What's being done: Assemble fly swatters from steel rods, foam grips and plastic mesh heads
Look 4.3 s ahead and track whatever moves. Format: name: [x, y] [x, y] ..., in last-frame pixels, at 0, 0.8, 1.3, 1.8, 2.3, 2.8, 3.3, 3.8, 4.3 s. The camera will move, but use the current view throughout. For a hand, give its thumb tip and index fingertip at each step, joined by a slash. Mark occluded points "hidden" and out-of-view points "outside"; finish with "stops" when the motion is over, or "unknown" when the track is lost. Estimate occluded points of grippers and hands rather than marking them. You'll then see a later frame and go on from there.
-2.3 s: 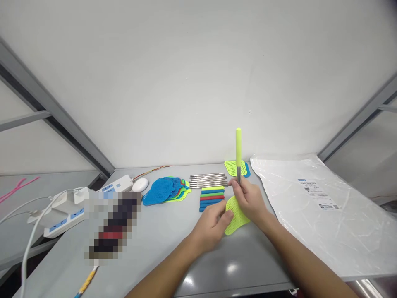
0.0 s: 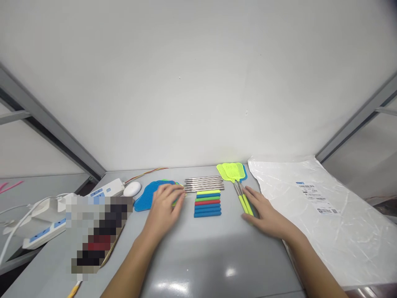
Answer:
blue mesh swatter head: [147, 196] [157, 195] [140, 196] [149, 250] [170, 257] [180, 260] stops
telescopic steel rod: hidden hidden hidden [205, 174] [233, 220] [233, 244] [233, 242] [233, 245] [232, 248]
left hand: [183, 196]/[187, 194] [162, 212]/[163, 194] [118, 187]/[127, 181] [172, 223]/[185, 233] [194, 253]/[196, 239] [200, 249]/[201, 241] [204, 228]/[196, 235] [206, 226]/[193, 236] [206, 226]/[193, 239]
right hand: [246, 215]/[244, 189] [223, 213]/[218, 204] [205, 177]/[206, 181] [206, 174]/[207, 177] [236, 224]/[235, 222] [237, 248]/[237, 248] [236, 242]/[240, 248] [236, 245]/[243, 253] [235, 249]/[242, 254]

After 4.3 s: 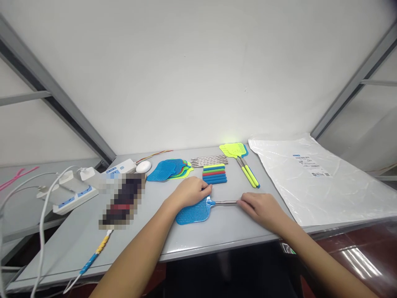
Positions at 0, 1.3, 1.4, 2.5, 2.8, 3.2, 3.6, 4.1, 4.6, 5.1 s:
blue mesh swatter head: [194, 211] [195, 209] [195, 209] [196, 210] [198, 210] [199, 209] [197, 206] [186, 204] [182, 206] [178, 201]
telescopic steel rod: [237, 202] [236, 201] [237, 202] [238, 201] [238, 202] [239, 202] [238, 202] [233, 204] [231, 203] [226, 198]
left hand: [213, 186]/[203, 198] [212, 184]/[201, 197] [212, 184]/[200, 196] [214, 184]/[203, 197] [215, 184]/[204, 198] [216, 183]/[206, 197] [225, 190]/[215, 201] [232, 206]/[218, 209] [228, 207]/[216, 211] [210, 204]/[204, 206]
right hand: [240, 201]/[246, 207] [240, 202]/[244, 205] [240, 203]/[244, 205] [241, 204]/[244, 202] [241, 204]/[244, 203] [240, 204]/[244, 205] [235, 203]/[242, 204] [235, 205]/[241, 209] [233, 204]/[236, 206] [216, 201]/[220, 203]

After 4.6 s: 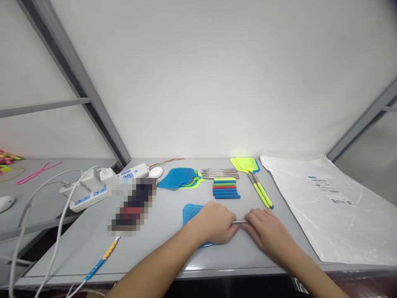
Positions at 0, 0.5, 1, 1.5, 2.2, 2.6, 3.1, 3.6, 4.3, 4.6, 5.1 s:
blue mesh swatter head: [194, 219] [189, 213] [198, 230] [195, 231] [196, 223] stops
telescopic steel rod: [244, 222] [239, 216] [243, 212] [247, 212] [226, 191] [209, 172] [207, 166] [201, 172] [204, 173] [209, 174] [210, 176]
blue foam grip: [228, 197] [228, 197] [228, 197] [228, 197] [228, 197] [225, 197] [227, 198] [236, 189] [238, 188] [242, 183] [243, 186]
left hand: [241, 227]/[227, 228] [221, 220]/[215, 222] [221, 224]/[215, 224] [218, 226]/[210, 219] [207, 187]/[203, 197] [187, 179]/[183, 188] [185, 158]/[182, 172] [178, 158]/[177, 170] [184, 158]/[184, 171] stops
right hand: [246, 223]/[249, 226] [229, 218]/[232, 221] [227, 219]/[231, 224] [233, 216]/[235, 222] [239, 200]/[239, 192] [234, 202]/[234, 198] [230, 201]/[234, 198] [239, 190]/[237, 189] [240, 189]/[235, 187] [243, 184]/[238, 181] [243, 189]/[238, 187]

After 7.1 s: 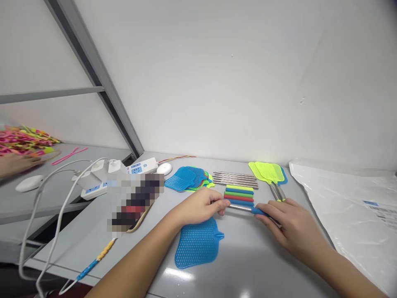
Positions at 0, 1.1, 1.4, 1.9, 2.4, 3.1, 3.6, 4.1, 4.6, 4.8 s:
blue mesh swatter head: [198, 243] [196, 249] [192, 238] [190, 231] [191, 229] [193, 229] [206, 174] [202, 173] [200, 169] [193, 170]
telescopic steel rod: [241, 208] [246, 210] [248, 211] [243, 219] [245, 217] [244, 220] [251, 192] [241, 195] [239, 194] [234, 192]
blue foam grip: [265, 214] [272, 215] [275, 214] [273, 219] [274, 219] [270, 221] [275, 204] [265, 211] [261, 210] [256, 207]
left hand: [231, 202]/[225, 216] [211, 249]/[209, 221] [210, 224]/[213, 213] [211, 218]/[217, 211] [212, 212]/[217, 209] [217, 216]/[219, 206] [189, 155]/[207, 160] [216, 175]/[222, 174] [223, 178]/[231, 179] [225, 181]/[238, 186]
right hand: [260, 216]/[257, 211] [259, 219]/[267, 220] [261, 218]/[268, 220] [259, 222]/[266, 223] [262, 221]/[267, 220] [258, 222]/[261, 218] [271, 204]/[265, 194] [262, 211]/[255, 204] [257, 208]/[249, 201] [252, 208]/[246, 203]

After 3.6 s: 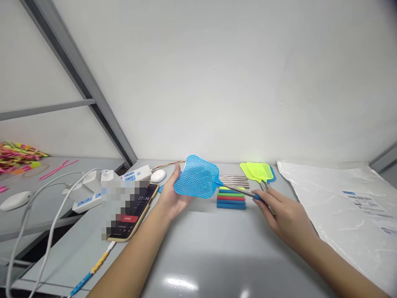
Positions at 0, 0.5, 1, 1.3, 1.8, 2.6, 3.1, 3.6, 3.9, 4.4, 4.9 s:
blue mesh swatter head: [198, 177] [194, 176] [192, 173] [185, 174] [163, 202] [143, 244] outside hidden outside hidden hidden
telescopic steel rod: [241, 191] [232, 195] [230, 194] [225, 193] [228, 245] outside outside [202, 276] [210, 264] [199, 248] [189, 239]
blue foam grip: [263, 201] [254, 208] [251, 208] [247, 205] [268, 272] outside outside outside outside outside outside
left hand: [180, 161]/[198, 164] [207, 178]/[214, 177] [214, 180]/[222, 181] [216, 183]/[228, 186] [197, 219]/[213, 216] outside [147, 269]/[173, 263] [139, 259]/[171, 259] outside/[273, 297] [242, 285]/[260, 274] outside
right hand: [260, 201]/[254, 193] [252, 209]/[246, 202] [247, 206]/[240, 200] [242, 206]/[237, 202] [278, 294]/[271, 293] outside outside outside outside outside outside

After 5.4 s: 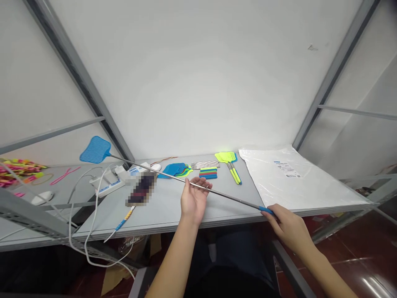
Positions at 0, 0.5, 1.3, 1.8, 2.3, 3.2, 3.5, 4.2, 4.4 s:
blue mesh swatter head: [96, 150] [93, 155] [116, 157] [122, 148] [114, 158] [163, 155] [164, 169] [180, 167] [198, 170]
telescopic steel rod: [187, 182] [189, 189] [196, 186] [190, 175] [183, 177] [204, 172] [204, 182] [213, 183] [223, 184]
blue foam grip: [269, 212] [266, 218] [264, 209] [243, 195] [236, 191] [239, 187] [233, 190] [232, 192] [236, 190]
left hand: [188, 178]/[199, 179] [170, 183]/[189, 173] [185, 178]/[194, 177] [197, 172]/[205, 175] [166, 170]/[176, 173] [185, 163]/[192, 165] [171, 168]/[180, 173] [185, 170]/[188, 167] [203, 173]/[207, 170]
right hand: [266, 213]/[268, 214] [260, 219]/[262, 219] [259, 213]/[261, 210] [238, 195]/[245, 199] [233, 190]/[237, 194] [235, 187]/[239, 193] [232, 191]/[237, 195] stops

